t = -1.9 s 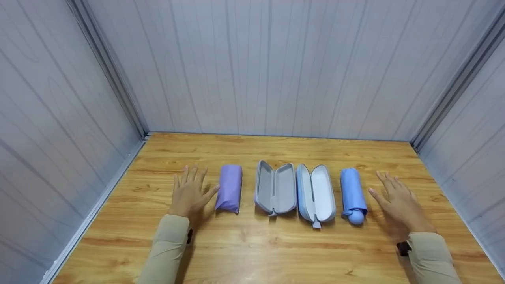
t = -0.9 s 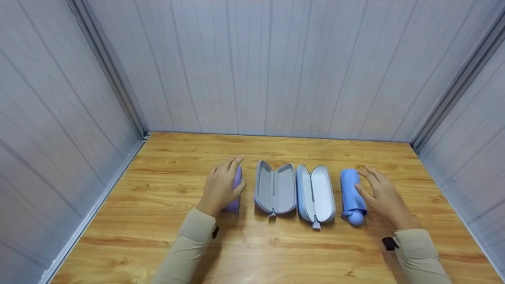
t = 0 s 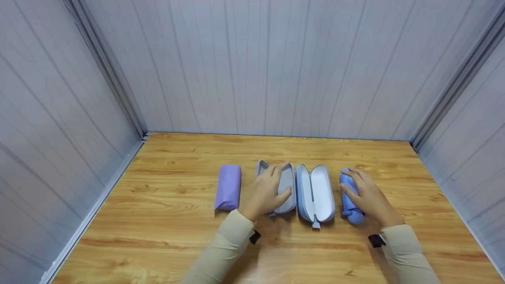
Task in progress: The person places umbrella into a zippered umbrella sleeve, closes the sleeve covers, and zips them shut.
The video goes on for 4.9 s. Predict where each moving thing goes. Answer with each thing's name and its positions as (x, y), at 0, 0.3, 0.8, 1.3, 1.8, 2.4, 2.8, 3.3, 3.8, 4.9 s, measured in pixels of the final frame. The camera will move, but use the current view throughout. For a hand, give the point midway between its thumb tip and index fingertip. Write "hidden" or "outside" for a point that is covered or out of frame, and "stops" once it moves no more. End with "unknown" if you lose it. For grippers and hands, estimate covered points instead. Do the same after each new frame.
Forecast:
left hand: (287, 172) (302, 175) (313, 177) (310, 174) (308, 173) (307, 178) stops
right hand: (339, 177) (333, 178) (330, 177) (327, 177) (326, 179) (328, 181) (328, 181) (329, 182) (328, 182) (348, 180)

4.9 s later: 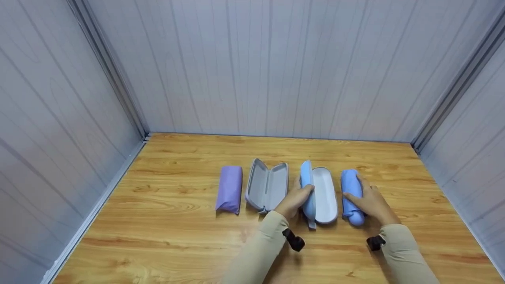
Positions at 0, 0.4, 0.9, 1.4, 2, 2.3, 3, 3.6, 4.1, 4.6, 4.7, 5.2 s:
folded blue umbrella: (353, 196) (352, 196) (354, 195) (351, 186) (332, 187) (327, 189) (327, 194) (335, 197) hidden hidden hidden hidden
left hand: (304, 179) (304, 179) (304, 179) (304, 179) (306, 179) (307, 179) (309, 177) (315, 179) (320, 186) (324, 189) stops
right hand: (348, 181) (350, 182) (352, 180) (351, 170) (330, 171) (326, 173) (323, 178) (332, 177) (333, 184) stops

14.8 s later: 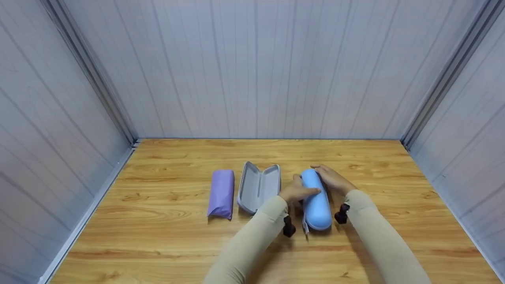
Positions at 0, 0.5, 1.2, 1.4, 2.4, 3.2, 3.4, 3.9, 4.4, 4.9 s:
right hand: (311, 166) (303, 165) (299, 166) (299, 165) (309, 166) (298, 168) (299, 167) (302, 166) (304, 166) unknown

